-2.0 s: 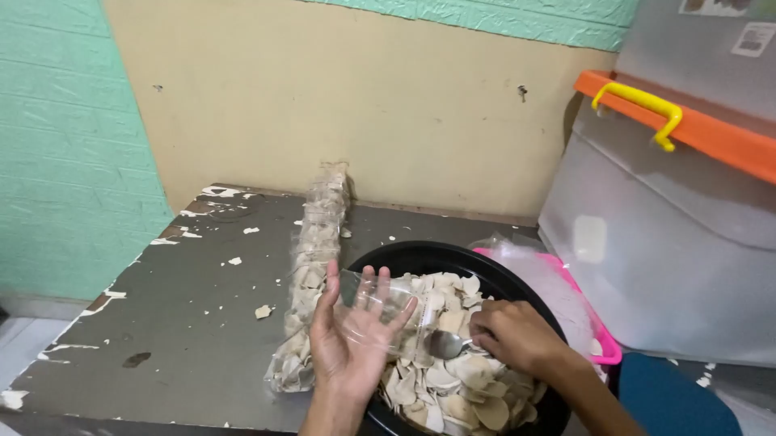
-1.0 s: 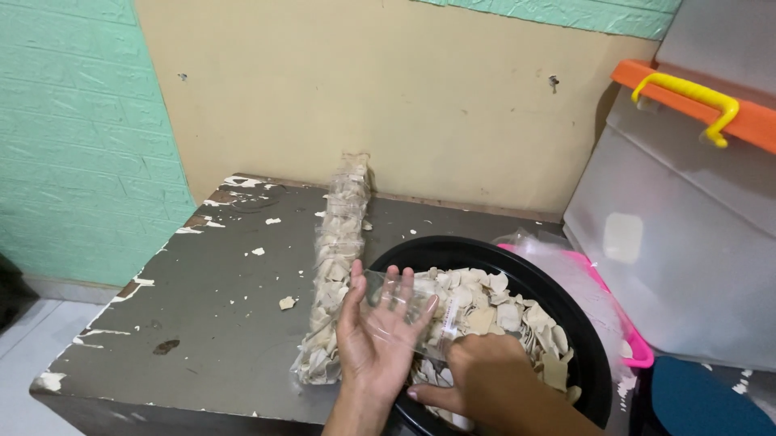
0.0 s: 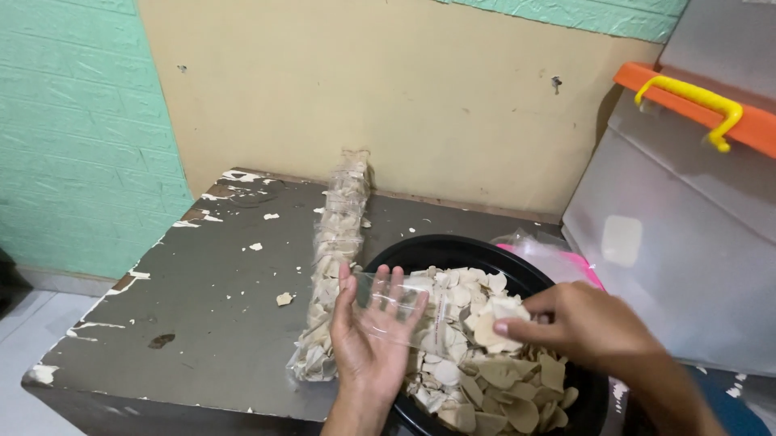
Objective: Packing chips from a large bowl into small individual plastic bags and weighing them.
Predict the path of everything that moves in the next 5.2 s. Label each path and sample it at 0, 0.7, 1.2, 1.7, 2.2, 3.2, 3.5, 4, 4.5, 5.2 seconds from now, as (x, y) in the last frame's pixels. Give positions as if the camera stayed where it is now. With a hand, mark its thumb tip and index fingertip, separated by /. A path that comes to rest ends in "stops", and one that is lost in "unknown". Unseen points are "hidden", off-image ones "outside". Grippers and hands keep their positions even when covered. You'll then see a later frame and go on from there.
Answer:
metal spoon: (524, 320) (469, 280) hidden hidden hidden (466, 293) (458, 291) (477, 313) (459, 302) (517, 290)
small clear plastic bag: (394, 311) (409, 309) (388, 305) (388, 305) (388, 305) (407, 315) (432, 319) (429, 315) (438, 322) (450, 316)
left hand: (354, 282)/(343, 258) (366, 282)/(376, 272) (342, 284)/(338, 264) (346, 284)/(340, 263) (346, 283)/(338, 262) (372, 292)/(352, 269) (398, 293)/(373, 290) (382, 292)/(396, 277) (396, 291)/(434, 277) (400, 309)/(441, 286)
right hand: (494, 332)/(539, 352) (461, 287)/(511, 309) (453, 315)/(463, 328) (430, 381)/(461, 346) (444, 349)/(463, 317) (453, 310)/(487, 324) (451, 310)/(498, 320) (504, 319)/(473, 304) (492, 314)/(456, 290) (512, 316)/(497, 321)

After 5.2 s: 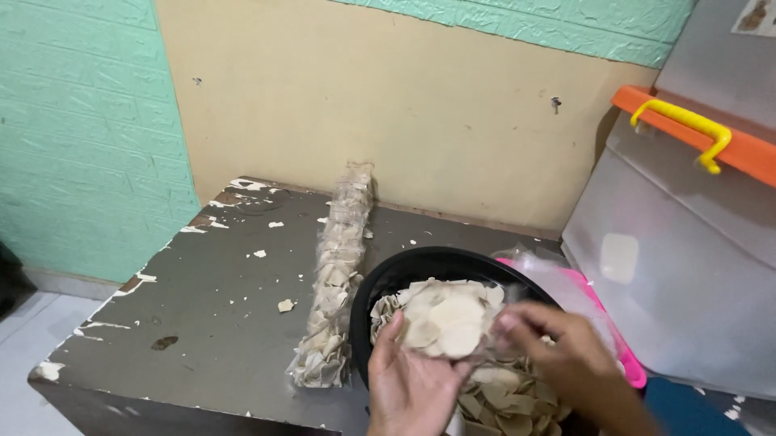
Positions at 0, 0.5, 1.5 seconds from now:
metal spoon: (512, 300) (520, 283) (561, 365)
small clear plastic bag: (446, 323) (469, 334) (715, 412)
left hand: (398, 315)/(438, 294) (448, 331)/(434, 316) (507, 365)/(495, 320)
right hand: (506, 325)/(492, 330) (524, 329)/(501, 328) (756, 398)/(742, 396)

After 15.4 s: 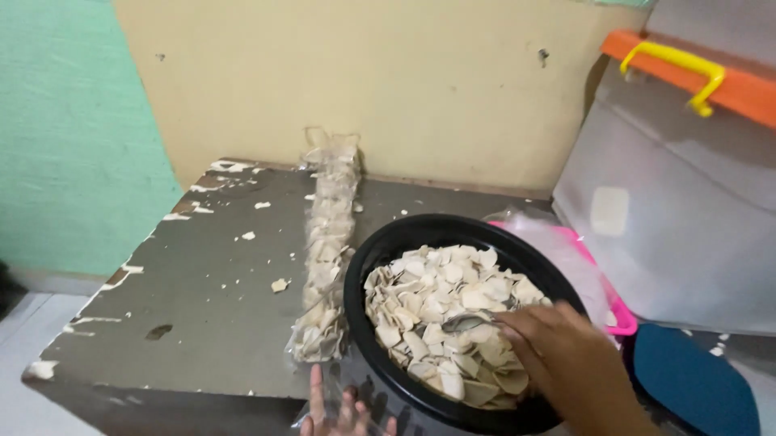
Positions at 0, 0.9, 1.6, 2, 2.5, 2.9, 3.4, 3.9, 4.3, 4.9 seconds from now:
metal spoon: (483, 320) hidden hidden (513, 332) (480, 337) (478, 339) (485, 330) (492, 319) (499, 309) (471, 288)
small clear plastic bag: (352, 414) (332, 378) (402, 307) (399, 308) (397, 308) (396, 307) (400, 308) (395, 306) (396, 305) (388, 297)
left hand: (305, 418)/(315, 370) (299, 339)/(319, 371) (361, 269)/(363, 254) (358, 274)/(349, 249) (355, 278)/(348, 253) (355, 278)/(346, 255) (360, 276)/(350, 252) (356, 275)/(348, 253) stops
right hand: (502, 339)/(502, 322) (495, 338)/(504, 345) (459, 347)/(514, 342) (531, 348)/(524, 338) (491, 332)/(491, 331) (448, 372)/(496, 338) (431, 397)/(480, 356) (438, 365)/(503, 341) (484, 316)/(537, 326) (433, 320)/(499, 320)

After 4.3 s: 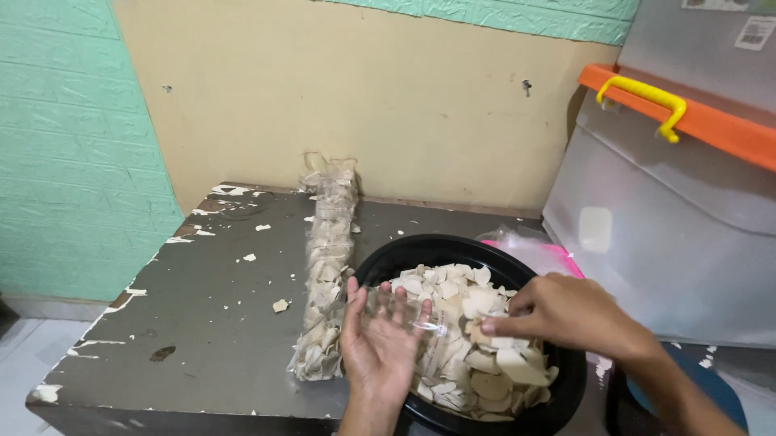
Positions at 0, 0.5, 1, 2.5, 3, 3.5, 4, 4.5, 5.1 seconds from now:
metal spoon: (495, 325) (468, 305) (446, 289) hidden hidden (525, 304) (489, 286) (455, 269) (471, 300)
small clear plastic bag: (398, 322) (390, 315) (395, 312) (402, 308) (403, 308) (400, 310) (403, 312) (413, 304) (426, 310)
left hand: (362, 293)/(350, 274) (358, 292)/(353, 274) (365, 285)/(391, 280) (360, 294)/(358, 273) (360, 295)/(357, 274) (362, 294)/(355, 272) (373, 295)/(356, 280) (367, 293)/(408, 272) (382, 299)/(421, 278)
right hand: (481, 331)/(530, 340) (434, 335)/(494, 334) (403, 306)/(456, 304) (426, 387)/(464, 330) (441, 358)/(484, 357) (499, 297)/(554, 327) (439, 315)/(497, 328) (455, 276)/(465, 263) (502, 314)/(467, 296)

